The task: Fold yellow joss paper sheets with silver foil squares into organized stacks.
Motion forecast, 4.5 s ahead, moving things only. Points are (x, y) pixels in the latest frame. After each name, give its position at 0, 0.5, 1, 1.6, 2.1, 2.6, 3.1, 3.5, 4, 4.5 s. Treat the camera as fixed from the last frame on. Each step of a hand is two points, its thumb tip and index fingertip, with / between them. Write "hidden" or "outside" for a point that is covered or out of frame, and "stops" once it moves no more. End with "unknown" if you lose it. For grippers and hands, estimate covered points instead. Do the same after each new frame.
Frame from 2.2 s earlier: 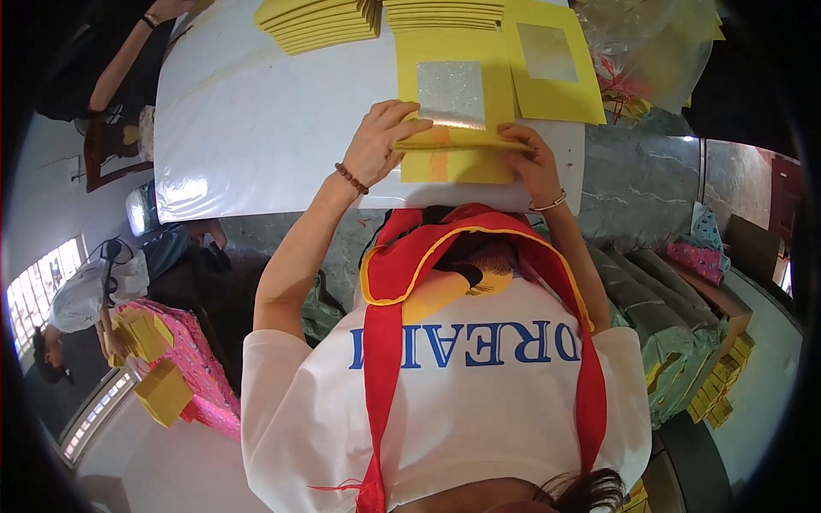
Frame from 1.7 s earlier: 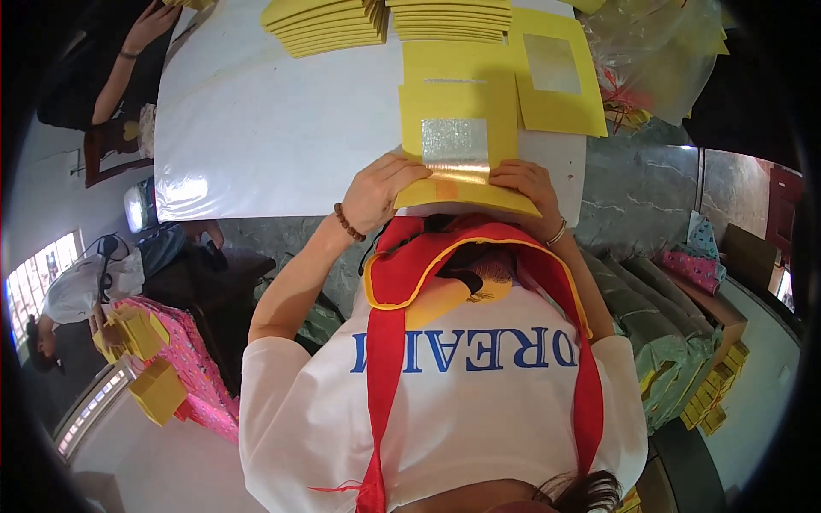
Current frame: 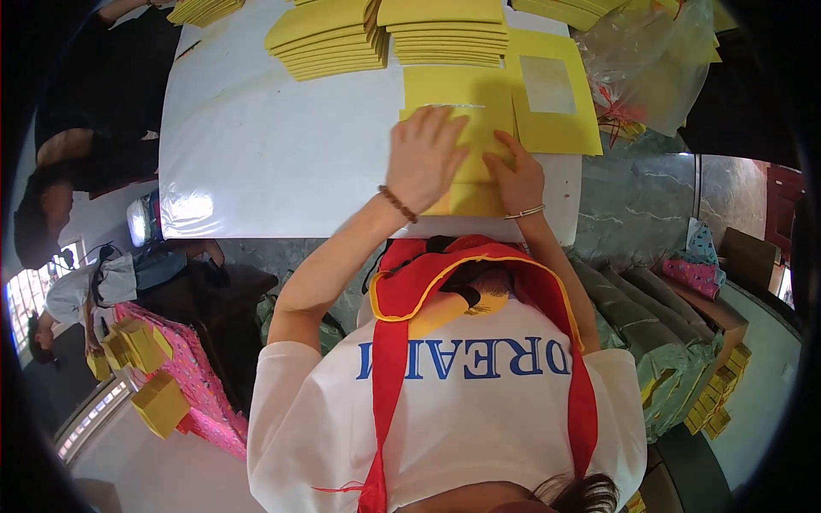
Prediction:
yellow joss paper bunch with silver foil: (472, 147) (460, 143) (465, 142) (462, 141) (457, 146) stops
left hand: (464, 154)/(461, 120) (478, 176)/(488, 137) (454, 152)/(455, 119) (450, 193)/(460, 158) (334, 45)/(333, 6) (341, 46)/(360, 8) (352, 57)/(361, 14) (349, 60)/(367, 20) (350, 59)/(364, 19) (358, 68)/(365, 24)
right hand: (489, 156)/(499, 135) (479, 180)/(491, 146) (453, 214)/(456, 173) (455, 210)/(466, 164) stops

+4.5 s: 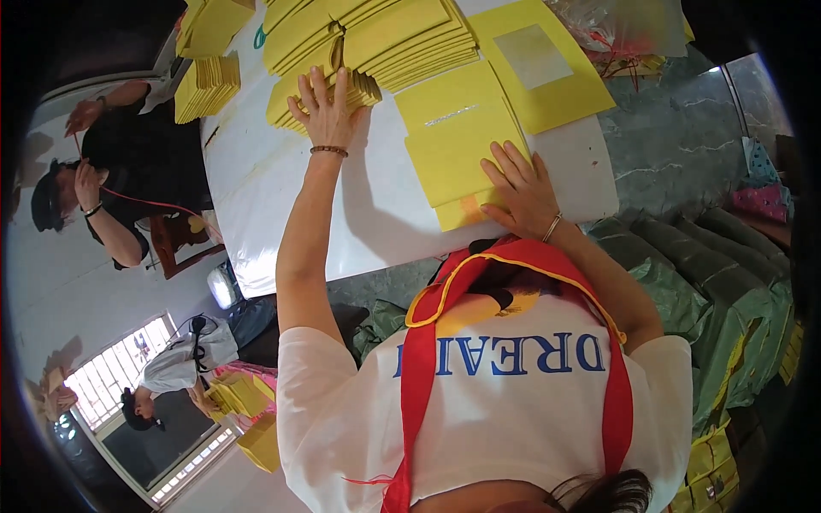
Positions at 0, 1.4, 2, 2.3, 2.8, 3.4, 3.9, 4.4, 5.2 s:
yellow joss paper bunch with silver foil: (464, 154) (463, 147) (355, 143) (359, 141) (356, 150) stops
yellow joss paper bunch with silver foil: (449, 94) (449, 94) (449, 94) (449, 94) (449, 94) (466, 145) stops
left hand: (362, 109)/(345, 71) (478, 199)/(486, 163) (347, 170)/(352, 144) (363, 173)/(363, 151) (437, 197)/(441, 175) (469, 223)/(466, 195) (462, 213)/(459, 197) (450, 193)/(449, 191) (458, 212)/(462, 198)
right hand: (488, 208)/(486, 163) (493, 202)/(504, 151) (497, 201)/(492, 164) (496, 199)/(491, 163) (497, 198)/(495, 164) (520, 173)/(508, 162) (526, 171)/(509, 163) (515, 190)/(506, 154) (514, 195)/(517, 139)

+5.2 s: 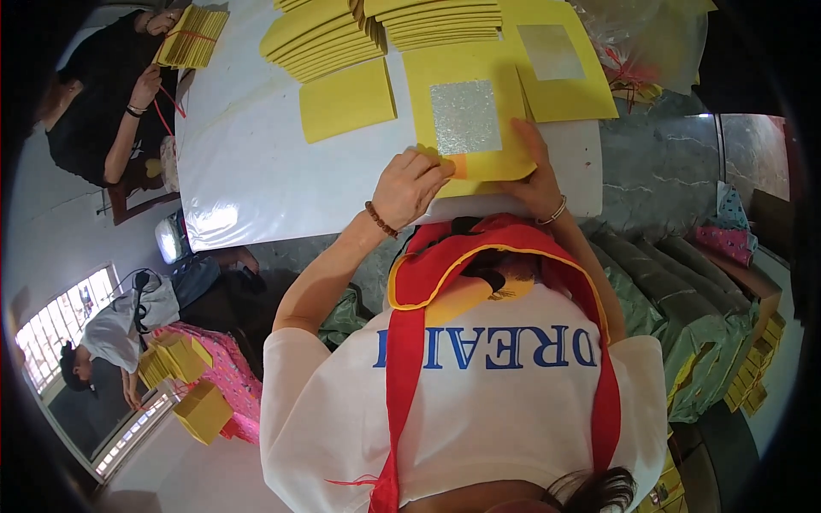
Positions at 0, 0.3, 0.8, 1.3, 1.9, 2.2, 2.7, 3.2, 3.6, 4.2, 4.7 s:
left hand: (443, 183)/(450, 169) (447, 188)/(451, 173) (456, 197)/(453, 171) (463, 194)/(459, 160) (446, 181)/(462, 169) (449, 185)/(476, 175) (461, 202)/(475, 175) (457, 201)/(474, 172) (455, 182)/(464, 170) (455, 189)/(475, 174) (463, 196)/(472, 174)
right hand: (501, 178)/(517, 124) (499, 177)/(519, 124) (506, 171)/(514, 127) (528, 160)/(514, 125) (543, 152)/(517, 123) (550, 147)/(517, 123) (547, 144)/(514, 124) stops

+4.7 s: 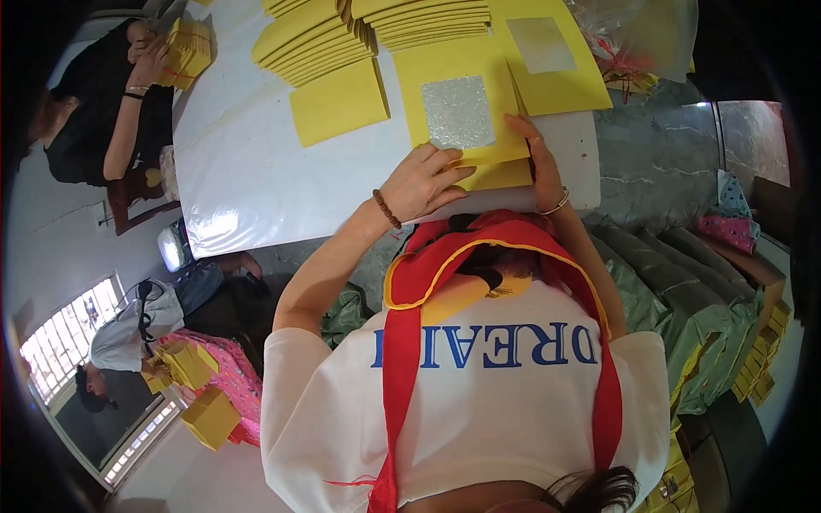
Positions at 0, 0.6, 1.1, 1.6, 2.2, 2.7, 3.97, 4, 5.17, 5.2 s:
left hand: (459, 194)/(467, 171) (450, 183)/(458, 176) (447, 180)/(464, 173) (452, 183)/(462, 174) (457, 197)/(468, 175) (449, 179)/(453, 172) (458, 198)/(473, 169) (458, 199)/(474, 170) (456, 190)/(475, 166) (457, 192)/(475, 166)
right hand: (536, 138)/(508, 120) (535, 138)/(508, 121) (536, 137)/(510, 122) (539, 134)/(511, 122) (540, 133)/(509, 119) (541, 133)/(509, 119) (509, 153)/(509, 120) stops

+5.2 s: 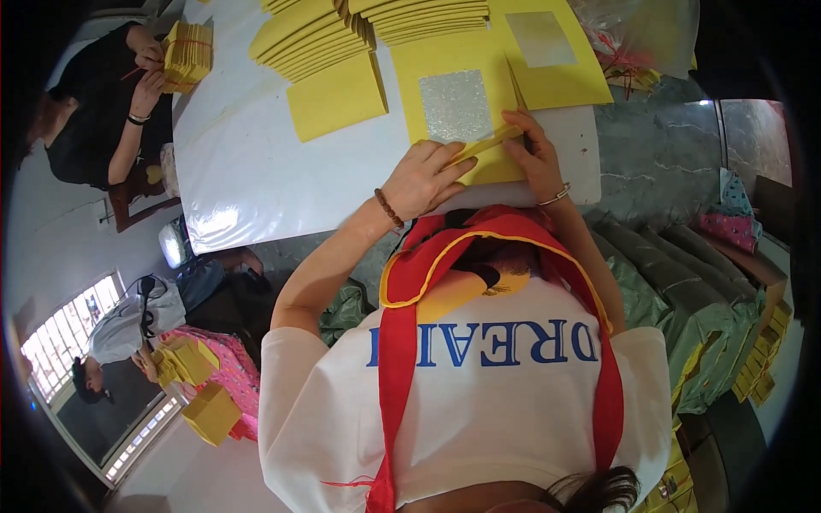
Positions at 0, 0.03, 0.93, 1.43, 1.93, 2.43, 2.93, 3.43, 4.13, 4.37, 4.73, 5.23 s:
left hand: (455, 184)/(473, 160) (456, 186)/(473, 160) (453, 193)/(473, 162) (452, 188)/(471, 162) (444, 169)/(450, 161) (450, 182)/(467, 164) (452, 191)/(468, 161) (440, 156)/(444, 148) (456, 192)/(469, 161) (456, 189)/(468, 163) (451, 175)/(456, 163) (447, 172)/(461, 157)

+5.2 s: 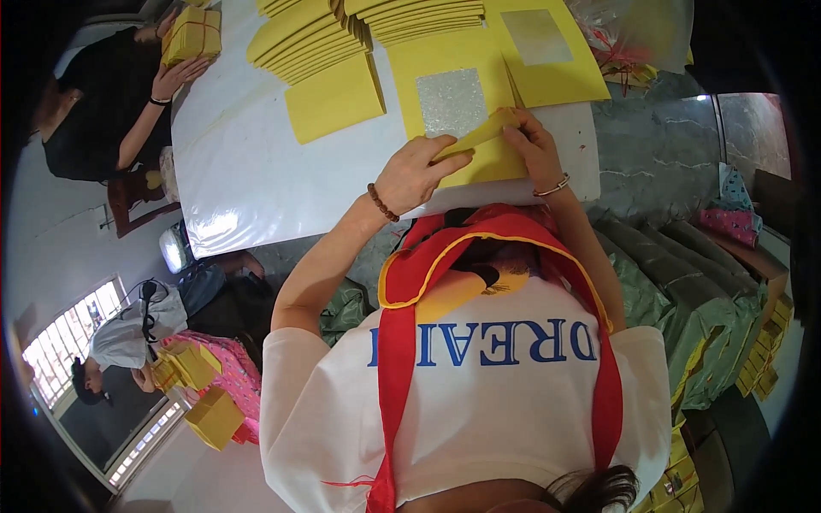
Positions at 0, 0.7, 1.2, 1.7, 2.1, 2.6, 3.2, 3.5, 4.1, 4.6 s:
yellow joss paper bunch with silver foil: (452, 103) (452, 104) (453, 103) (453, 104) (455, 101) (461, 92) (466, 87) (469, 85) (463, 80) (447, 71)
left hand: (447, 171)/(460, 156) (453, 178)/(461, 159) (440, 157)/(441, 151) (439, 168)/(459, 158) (434, 161)/(463, 143) (416, 135)/(396, 82) (414, 113)/(417, 102) (405, 102)/(409, 86) (392, 102)/(397, 85) (385, 94)/(378, 69)
right hand: (503, 131)/(499, 116) (505, 128)/(499, 115) (518, 137)/(505, 115) (507, 132)/(501, 116) (498, 135)/(499, 114) (510, 108)/(505, 100) (506, 104)/(505, 89) (513, 95)/(511, 76) (516, 83)/(512, 62) (505, 81)/(504, 56)

